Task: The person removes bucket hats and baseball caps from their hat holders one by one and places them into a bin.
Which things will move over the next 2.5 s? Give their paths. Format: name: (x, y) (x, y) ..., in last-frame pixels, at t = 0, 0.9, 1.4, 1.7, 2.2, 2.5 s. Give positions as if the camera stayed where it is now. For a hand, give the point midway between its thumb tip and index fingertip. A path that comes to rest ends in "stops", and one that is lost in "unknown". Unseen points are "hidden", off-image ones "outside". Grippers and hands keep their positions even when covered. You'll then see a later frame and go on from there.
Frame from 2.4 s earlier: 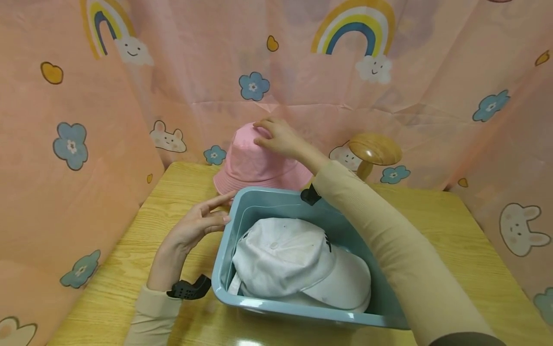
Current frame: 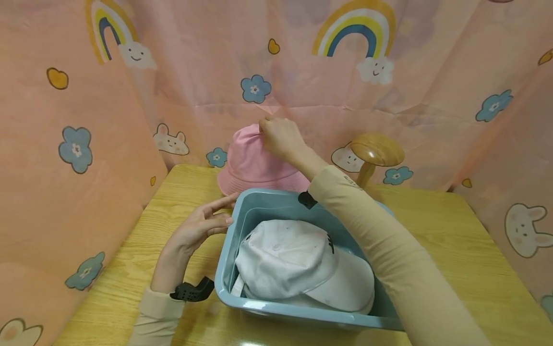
pink bucket hat: (261, 161) (264, 145) (267, 145) (270, 136) (279, 130) (283, 129)
right hand: (274, 134) (282, 106) (288, 104) (291, 95) (306, 87) (312, 84)

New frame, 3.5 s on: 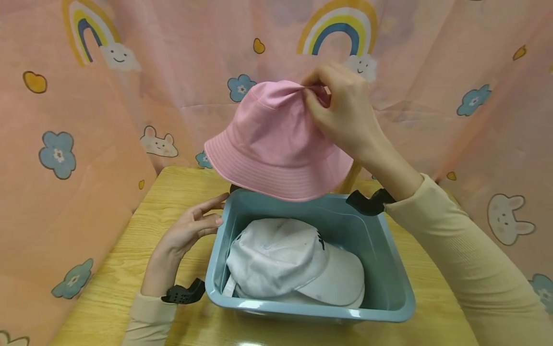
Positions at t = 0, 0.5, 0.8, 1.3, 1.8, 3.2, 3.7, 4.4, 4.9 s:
pink bucket hat: (278, 142) (282, 162) (285, 172) (292, 190) (304, 211) (308, 235) (304, 243) (293, 249) (292, 253)
right hand: (313, 92) (318, 102) (324, 112) (340, 126) (353, 145) (338, 188) (331, 208) (315, 231) (299, 245)

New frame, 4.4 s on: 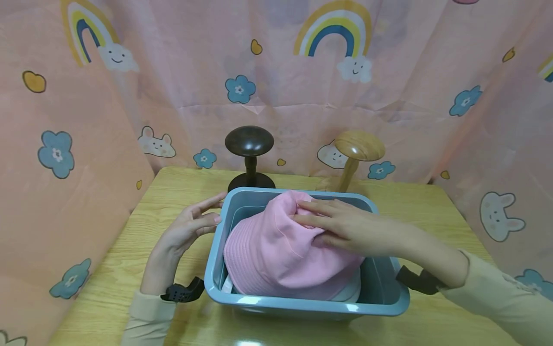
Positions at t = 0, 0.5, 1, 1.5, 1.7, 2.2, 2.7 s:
pink bucket hat: (290, 246) (289, 250) (289, 254) stops
right hand: (311, 228) (296, 243) (295, 255) (293, 257) (294, 259) (295, 252) (313, 236)

